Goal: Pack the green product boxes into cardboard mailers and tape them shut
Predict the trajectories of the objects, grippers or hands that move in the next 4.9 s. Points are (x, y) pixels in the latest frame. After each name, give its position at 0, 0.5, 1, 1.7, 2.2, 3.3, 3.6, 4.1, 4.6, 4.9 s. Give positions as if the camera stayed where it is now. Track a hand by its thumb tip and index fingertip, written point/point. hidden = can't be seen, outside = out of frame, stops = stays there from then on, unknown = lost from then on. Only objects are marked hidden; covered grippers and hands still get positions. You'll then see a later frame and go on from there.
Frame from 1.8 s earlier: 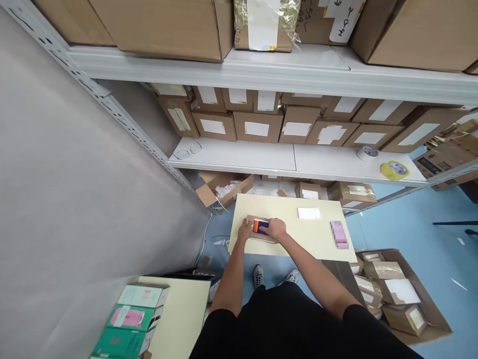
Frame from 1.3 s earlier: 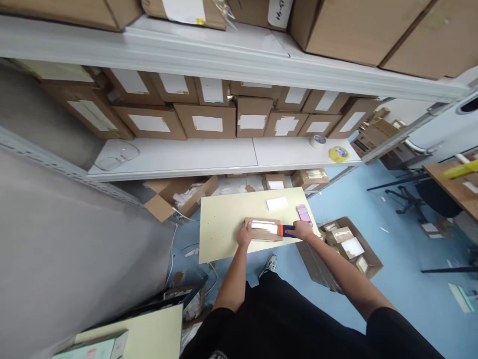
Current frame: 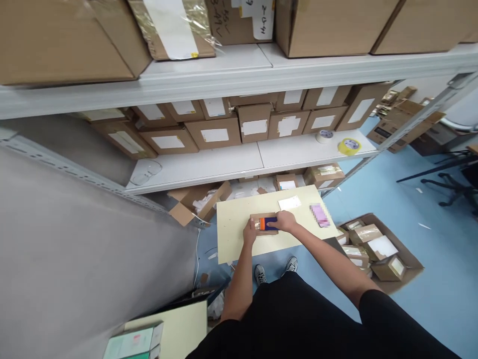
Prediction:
small brown cardboard mailer: (264, 224) (262, 224) (262, 225) (268, 214) (268, 212) (269, 205) stops
orange and blue tape dispenser: (268, 223) (283, 220) (300, 220) stops
white shipping label: hidden hidden hidden hidden hidden (293, 200) (297, 197) (305, 198) (307, 201) (304, 203)
left hand: (250, 219)/(253, 219) (251, 219)/(252, 219) (250, 219)/(252, 220) (262, 227)/(259, 220) (264, 223)/(262, 218) (289, 201)/(285, 199) (295, 200)/(294, 200) (298, 196)/(294, 198) (291, 192)/(289, 195) (292, 189)/(290, 190)
right hand: (269, 224)/(279, 220) (282, 222)/(289, 222) (295, 223)/(295, 223) (281, 229)/(280, 219) (280, 232)/(280, 217) (294, 209)/(289, 202) (297, 203)/(296, 195) (307, 195)/(307, 198) (310, 199)/(310, 201) (309, 201)/(310, 204)

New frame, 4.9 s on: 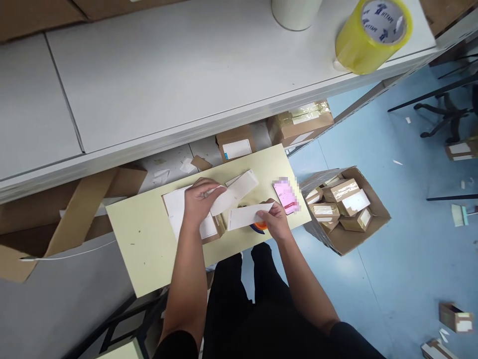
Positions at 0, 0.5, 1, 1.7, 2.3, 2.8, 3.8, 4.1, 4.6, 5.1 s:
white shipping label: (249, 215) (235, 230) (161, 270) outside outside outside outside outside (130, 275) (201, 229)
left hand: (224, 188)/(222, 187) (224, 228)/(228, 222) (158, 300)/(171, 278) outside/(128, 358) outside/(192, 340) outside/(159, 344) outside outside (121, 290)/(124, 286) (197, 244)/(193, 249)
right hand: (259, 212)/(263, 211) (247, 226)/(241, 218) (211, 273)/(212, 254) outside outside outside/(165, 357) unknown

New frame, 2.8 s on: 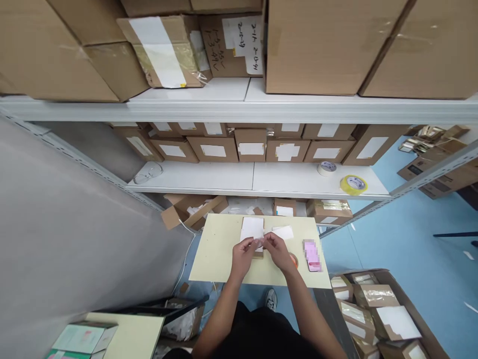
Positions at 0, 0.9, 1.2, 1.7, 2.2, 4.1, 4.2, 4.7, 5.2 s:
small brown cardboard mailer: (252, 231) (252, 231) (252, 231) (252, 231) (252, 231) (241, 233) (249, 231) (325, 269) (400, 346)
white shipping label: (258, 241) (134, 236) (171, 228) (235, 234) (255, 240) hidden hidden hidden hidden
left hand: (259, 241)/(261, 243) (129, 245)/(136, 244) (172, 238)/(176, 238) (228, 240)/(225, 241) (249, 249)/(247, 250) (227, 248)/(225, 232) (236, 248)/(234, 229) (329, 286)/(328, 264) outside/(440, 336)

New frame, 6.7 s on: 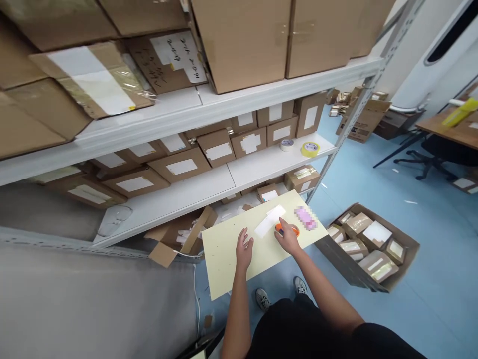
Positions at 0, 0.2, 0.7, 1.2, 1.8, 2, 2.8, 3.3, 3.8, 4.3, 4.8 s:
orange and blue tape dispenser: (287, 229) (287, 230) (286, 232) (289, 232) (297, 213) (293, 213) (262, 225) (253, 214) (260, 206) (256, 183) (255, 169)
left hand: (252, 237)/(247, 229) (257, 240)/(251, 232) (275, 254)/(268, 248) (279, 245)/(272, 240) (304, 221)/(305, 214) (303, 228)/(308, 222) (249, 238)/(258, 238) (233, 225)/(242, 220) (241, 208)/(244, 204) (254, 204)/(240, 193) (247, 211)/(236, 201)
right hand: (277, 233)/(278, 219) (282, 234)/(283, 221) (286, 239)/(287, 232) (294, 233)/(297, 231) (304, 222)/(307, 222) (301, 222)/(301, 223) (259, 239)/(264, 234) (252, 228)/(253, 218) (265, 214)/(262, 199) (264, 189)/(257, 182) (261, 172)/(256, 169)

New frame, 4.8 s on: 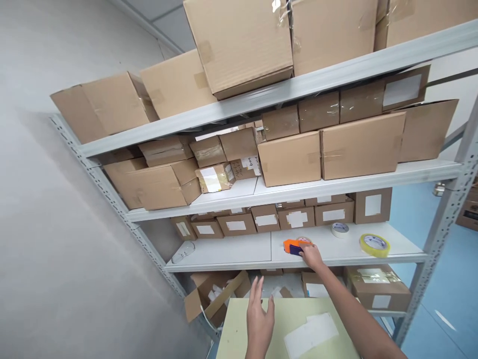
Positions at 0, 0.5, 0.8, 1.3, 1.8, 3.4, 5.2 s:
left hand: (268, 296)/(262, 277) (272, 298)/(269, 279) (262, 312)/(259, 292) outside/(221, 358) outside outside outside
right hand: (302, 252)/(298, 246) (300, 255)/(295, 243) (292, 282)/(289, 269) (261, 338)/(257, 318) outside outside outside

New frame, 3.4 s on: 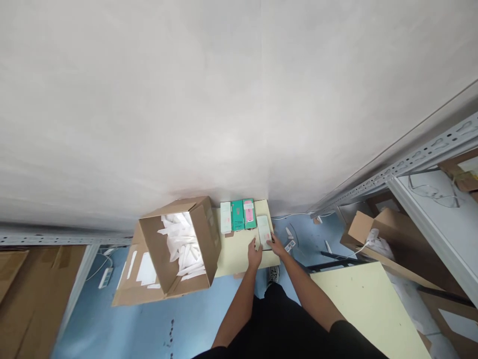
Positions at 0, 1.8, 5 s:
pale green product box: (264, 231) outside hidden
left hand: (261, 246)/(259, 235) outside unknown
right hand: (266, 239)/(266, 231) outside outside

